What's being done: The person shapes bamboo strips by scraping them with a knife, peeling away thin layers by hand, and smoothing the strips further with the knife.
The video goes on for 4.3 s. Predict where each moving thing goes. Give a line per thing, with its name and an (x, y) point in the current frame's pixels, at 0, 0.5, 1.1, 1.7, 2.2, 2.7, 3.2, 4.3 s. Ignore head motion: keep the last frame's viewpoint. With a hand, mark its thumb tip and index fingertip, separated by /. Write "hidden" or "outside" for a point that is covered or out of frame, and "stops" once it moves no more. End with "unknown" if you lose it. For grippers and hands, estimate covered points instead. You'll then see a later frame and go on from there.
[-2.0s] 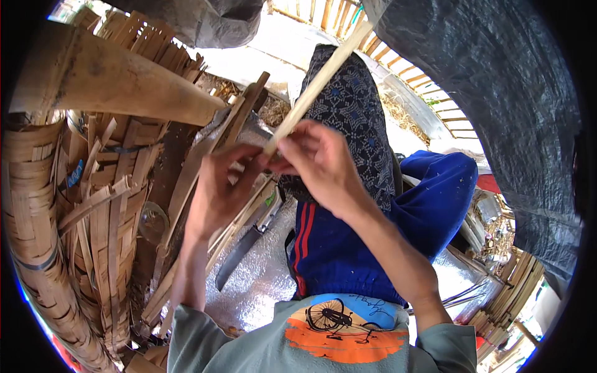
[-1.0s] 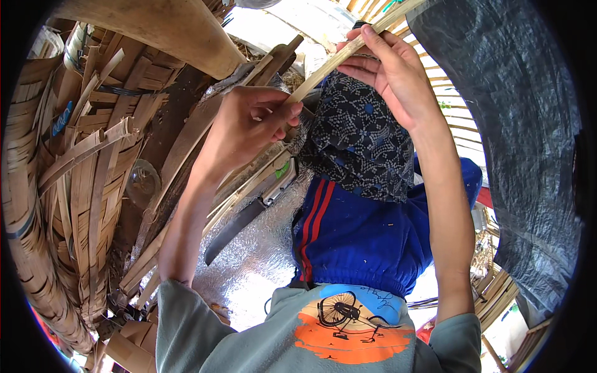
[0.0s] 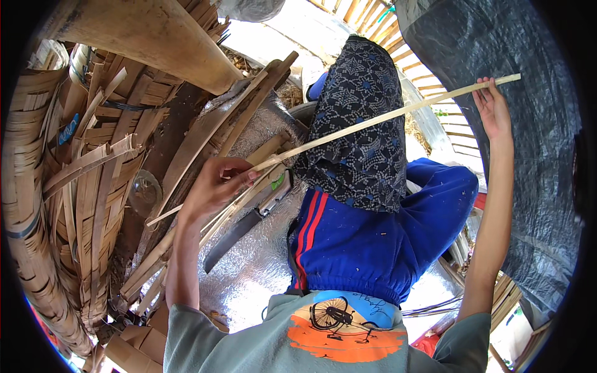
long thin bamboo strip: (336, 135) (346, 143) (405, 141) (381, 148) (312, 122) (321, 119) (317, 112) (349, 186)
large machete-style knife: (250, 220) (250, 220) hidden hidden (248, 222) (287, 233) (387, 224) (469, 148)
left hand: (256, 176)/(254, 177) (260, 179)/(258, 180) (249, 177)/(243, 179) (235, 201)/(231, 207) (229, 174)/(226, 180) (236, 160)/(231, 164) (213, 176)/(204, 189) (169, 246)/(166, 250)
right hand: (490, 80)/(483, 79) (502, 99)/(496, 95) (512, 129)/(504, 115) (489, 105)/(481, 105) (263, 213)/(262, 203) (299, 235)/(301, 228) (407, 272)/(417, 256) (437, 150)/(433, 154)

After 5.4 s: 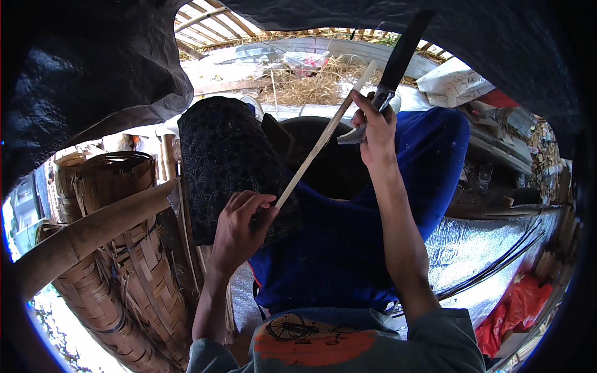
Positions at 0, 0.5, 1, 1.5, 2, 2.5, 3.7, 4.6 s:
long thin bamboo strip: (287, 193) (275, 178) (247, 178) (242, 203) (249, 215) (245, 223) (245, 219) (241, 232)
large machete-style knife: (387, 86) (393, 79) (344, 111) (273, 175) (278, 176) (274, 183) (263, 181) (252, 184)
left hand: (273, 208)/(270, 200) (272, 199)/(270, 200) (241, 180)/(256, 190) (237, 197)/(251, 211) (242, 224)/(254, 248) (237, 230)/(244, 257) (237, 228)/(248, 250) (233, 240)/(245, 260)
right hand: (355, 95)/(356, 100) (377, 95)/(371, 109) (369, 189)/(370, 193) (323, 214)/(337, 214) (324, 209)/(344, 214) (318, 219)/(338, 210) (310, 212)/(316, 195) (290, 210)/(303, 200)

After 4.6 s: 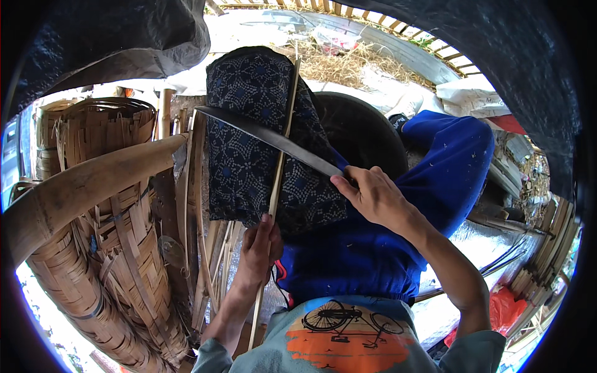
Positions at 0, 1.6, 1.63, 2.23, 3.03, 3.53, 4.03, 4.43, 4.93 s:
long thin bamboo strip: (273, 205) (267, 225) (268, 226) (284, 174) (291, 183) (299, 181) (300, 178) stops
large machete-style knife: (294, 150) (289, 75) (291, 72) (310, 125) (363, 75) (366, 102) (366, 87) (370, 84) (352, 126)
left hand: (263, 214)/(273, 238) (250, 272)/(255, 299) (250, 279)/(254, 306) (281, 191)/(276, 207) (289, 196)/(282, 208) (297, 192)/(290, 208) (298, 189)/(292, 203) (300, 186)/(294, 201) (303, 183)/(294, 200)
right hand: (335, 186)/(351, 176) (330, 124)/(322, 106) (329, 117)/(324, 100) (350, 167)/(359, 173) (389, 90)/(382, 102) (402, 123)/(406, 118) (393, 116)/(401, 123) (396, 112)/(404, 128) (384, 151)/(395, 155)

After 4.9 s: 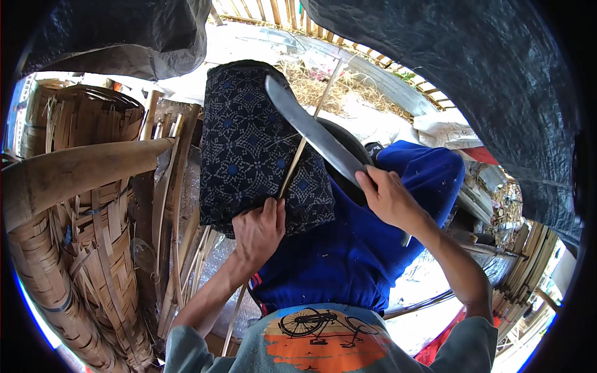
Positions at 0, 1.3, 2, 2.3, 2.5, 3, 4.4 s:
long thin bamboo strip: (281, 194) (282, 192) (328, 196) (396, 211) (447, 228) (433, 144) (407, 117)
large machete-style knife: (331, 151) (331, 157) (457, 108) (499, 153) (516, 188) (542, 250) (543, 205)
left hand: (280, 201)/(271, 215) (281, 200)/(271, 215) (317, 201)/(298, 210) (390, 216)/(374, 212) (445, 229)/(427, 223) (492, 229)/(487, 210) (435, 114)/(436, 124)
right hand: (359, 176)/(369, 180) (361, 187)/(369, 195) (443, 135)/(448, 125) (487, 182)/(483, 184) (502, 218)/(503, 214) (519, 267)/(518, 266) (507, 248)/(518, 225)

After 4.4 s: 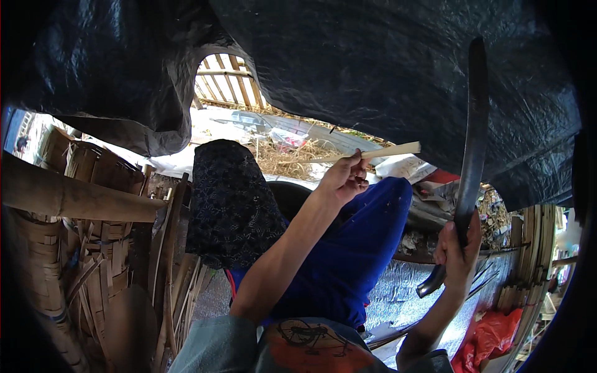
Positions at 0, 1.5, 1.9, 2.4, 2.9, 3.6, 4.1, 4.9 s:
long thin bamboo strip: (336, 159) (310, 215) (227, 214) (221, 188) (225, 179) (228, 190) (230, 177) (229, 184)
large machete-style knife: (471, 173) (394, 208) (377, 212) (300, 208) (234, 222) (236, 217) (239, 222) (242, 211)
left hand: (358, 150)/(359, 157) (325, 245)/(315, 250) (210, 242)/(204, 238) (216, 232)/(208, 231) (224, 231)/(217, 232) (219, 228)/(229, 243) (223, 233)/(233, 248) (221, 233)/(229, 258)
right hand: (448, 223)/(457, 203) (385, 227)/(386, 230) (371, 237)/(376, 228) (335, 243)/(336, 239) (274, 234)/(265, 216) (278, 234)/(291, 237) (277, 233)/(294, 230) (279, 226)/(295, 222)

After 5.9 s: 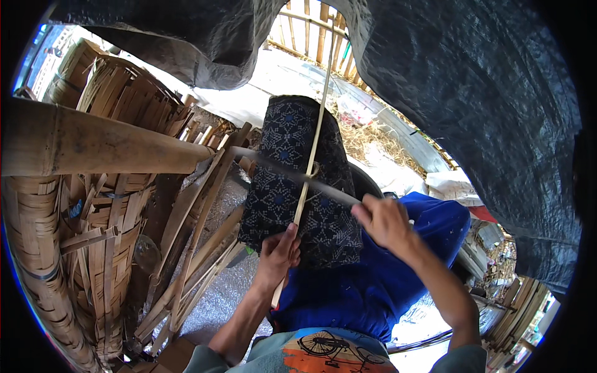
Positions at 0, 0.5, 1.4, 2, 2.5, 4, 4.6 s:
long thin bamboo strip: (312, 157) (313, 156) (309, 148) (309, 148) (304, 152) (304, 163) (295, 164)
large machete-style knife: (312, 183) (308, 191) (318, 175) (318, 172) (300, 198) (335, 133) (301, 183)
left hand: (294, 223)/(291, 249) (293, 226)/(294, 249) (284, 211)/(286, 234) (286, 210)/(290, 237) (282, 221)/(285, 245) (264, 257)/(268, 278) (243, 268)/(247, 286)
right hand: (350, 206)/(368, 209) (348, 213)/(366, 216) (360, 225)/(364, 209) (366, 209)/(379, 206) (353, 226)/(368, 215) (371, 165)/(384, 166) (354, 204)/(365, 197)

